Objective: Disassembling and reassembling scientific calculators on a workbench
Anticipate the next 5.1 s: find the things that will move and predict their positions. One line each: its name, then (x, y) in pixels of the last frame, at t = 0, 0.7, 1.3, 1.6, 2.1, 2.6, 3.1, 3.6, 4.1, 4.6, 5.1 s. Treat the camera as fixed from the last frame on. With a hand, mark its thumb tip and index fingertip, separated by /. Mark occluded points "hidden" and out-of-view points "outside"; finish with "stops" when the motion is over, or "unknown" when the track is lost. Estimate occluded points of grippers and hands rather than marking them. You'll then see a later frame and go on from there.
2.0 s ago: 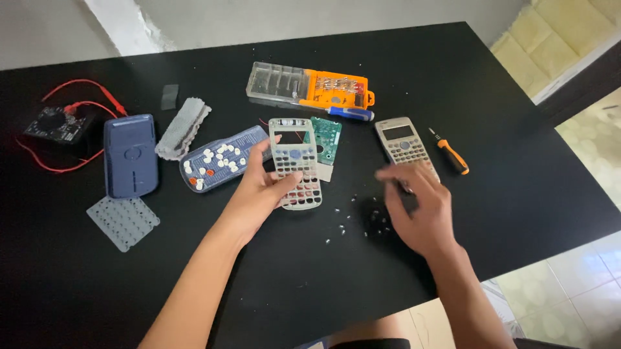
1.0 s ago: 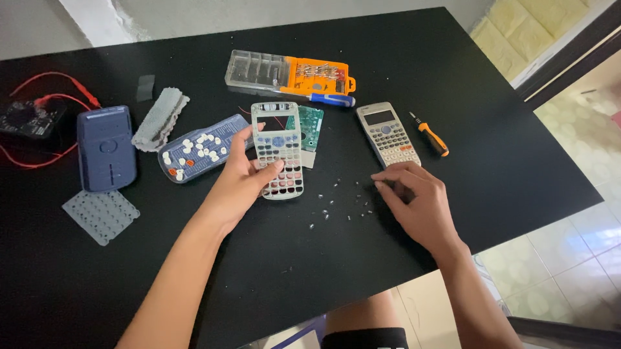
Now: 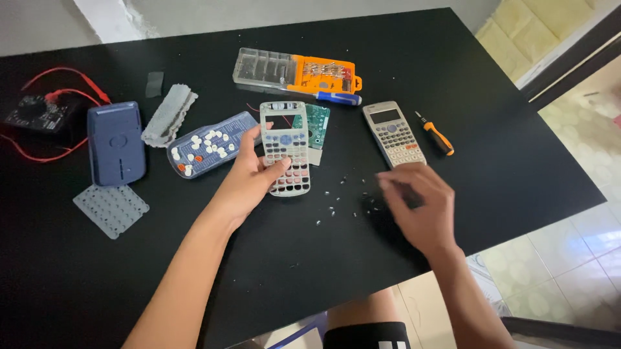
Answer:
small dark calculator key: hidden hidden hidden hidden (340, 162) (298, 133) (289, 147) hidden hidden hidden hidden
right hand: (383, 180)/(379, 178) (408, 190)/(398, 186) (404, 191)/(399, 184) (391, 191)/(391, 180) (347, 162)/(344, 154) (297, 135)/(291, 123) (298, 146)/(290, 145) (299, 152)/(290, 152) (295, 158)/(291, 153) (292, 161)/(290, 155) (319, 137)/(313, 135)

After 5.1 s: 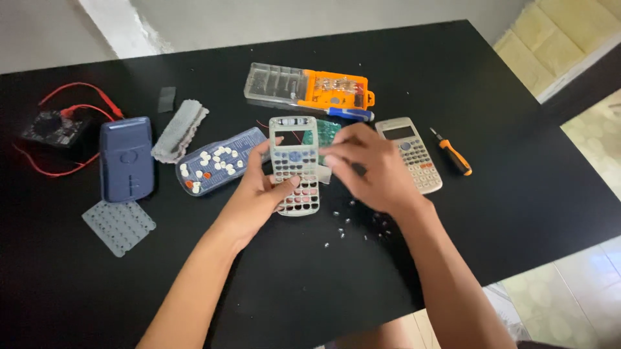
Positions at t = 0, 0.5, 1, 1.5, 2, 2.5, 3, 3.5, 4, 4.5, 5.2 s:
small dark calculator key: hidden (375, 201) (372, 201) (329, 167) (307, 165) (314, 163) (314, 166) (312, 167) (308, 171) hidden hidden
left hand: (300, 178)/(284, 139) (302, 183)/(281, 145) (302, 186)/(285, 148) stops
right hand: (329, 157)/(322, 155) (414, 218)/(407, 218) (381, 200)/(375, 193) (337, 169)/(332, 160) (315, 162)/(305, 160) (317, 168)/(311, 157) (317, 166)/(315, 159) (316, 165)/(310, 162) (319, 167)/(308, 169) (320, 172)/(309, 174) (318, 171)/(313, 174)

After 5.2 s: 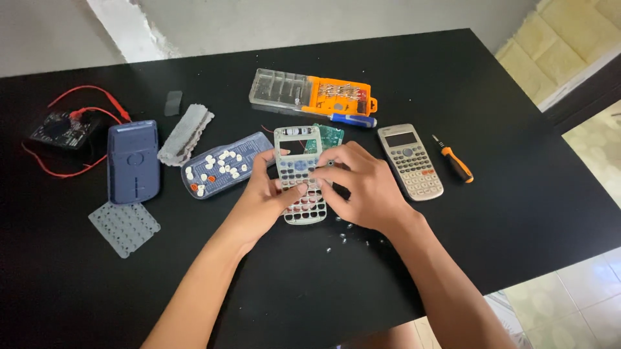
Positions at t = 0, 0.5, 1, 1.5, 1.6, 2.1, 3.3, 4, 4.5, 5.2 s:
right hand: (322, 177)/(317, 181) (324, 179)/(319, 183) (323, 178)/(320, 185) (323, 178)/(319, 183) (323, 178)/(319, 185) (402, 168)/(392, 169) (403, 222)/(398, 216) (402, 221)/(398, 214) (403, 221)/(398, 216) (427, 185)/(436, 172)

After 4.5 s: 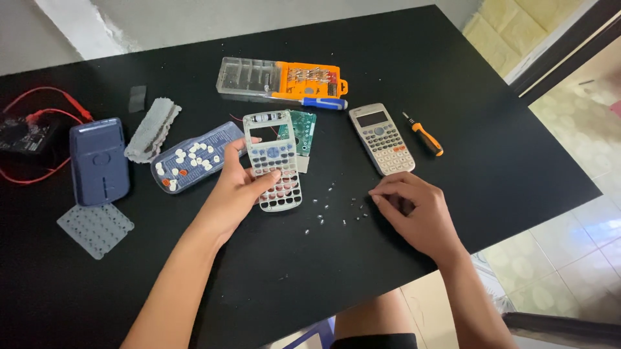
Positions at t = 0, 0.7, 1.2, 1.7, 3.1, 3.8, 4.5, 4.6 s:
small dark calculator key: hidden hidden hidden hidden hidden (309, 180) (287, 157) (289, 154)
right hand: (377, 197)/(372, 192) (398, 159)/(406, 146) (370, 162)/(395, 135) (371, 163)/(396, 135) (360, 200)/(361, 191) (317, 181)/(311, 174) (295, 156)/(286, 155) (294, 154)/(286, 150)

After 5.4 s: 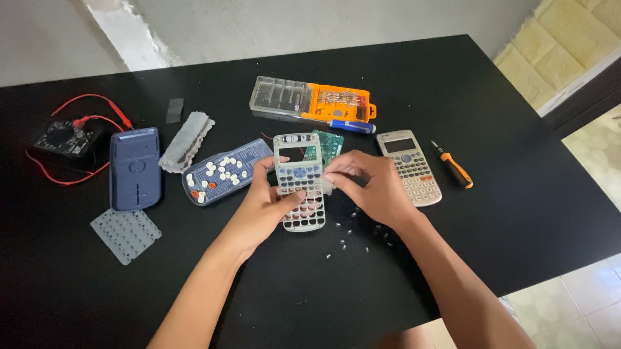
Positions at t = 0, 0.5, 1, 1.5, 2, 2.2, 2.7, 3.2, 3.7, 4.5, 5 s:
small dark calculator key: (323, 174) (318, 189) (322, 176) (317, 179) hidden hidden hidden hidden hidden hidden hidden
left hand: (309, 195)/(294, 159) (308, 193)/(293, 161) (307, 194)/(292, 161) (307, 192)/(295, 161) (304, 188)/(288, 158) (306, 189)/(292, 159) (305, 189)/(291, 160) (304, 192)/(296, 151) (284, 180)/(290, 158) (291, 173)/(298, 183) (286, 169)/(294, 182)
right hand: (325, 178)/(324, 170) (322, 190)/(321, 181) (326, 175)/(321, 172) (324, 178)/(316, 178) (324, 182)/(316, 181) (324, 183)/(317, 186) (319, 186)/(317, 188) (337, 166)/(328, 137) (344, 168)/(333, 158) (336, 168)/(332, 161) (335, 165)/(330, 156)

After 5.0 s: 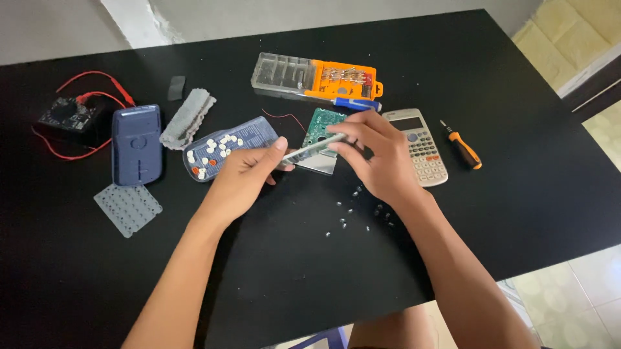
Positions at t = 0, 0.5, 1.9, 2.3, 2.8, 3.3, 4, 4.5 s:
gray calculator front shell with key holes: (304, 153) (301, 153) (307, 156) (320, 165) (321, 156) (311, 153) (291, 144) (241, 111)
left hand: (284, 143)/(293, 158) (281, 140)/(292, 159) (290, 151)/(298, 142) (296, 165)/(300, 146) (316, 186)/(302, 139) (311, 184)/(294, 141) (284, 166)/(273, 133) (236, 131)/(219, 104)
right hand: (335, 140)/(329, 130) (334, 140)/(328, 125) (340, 143)/(335, 132) (345, 139)/(341, 124) (353, 129)/(354, 100) (342, 142)/(332, 131) (412, 154)/(406, 148) (407, 162)/(399, 157)

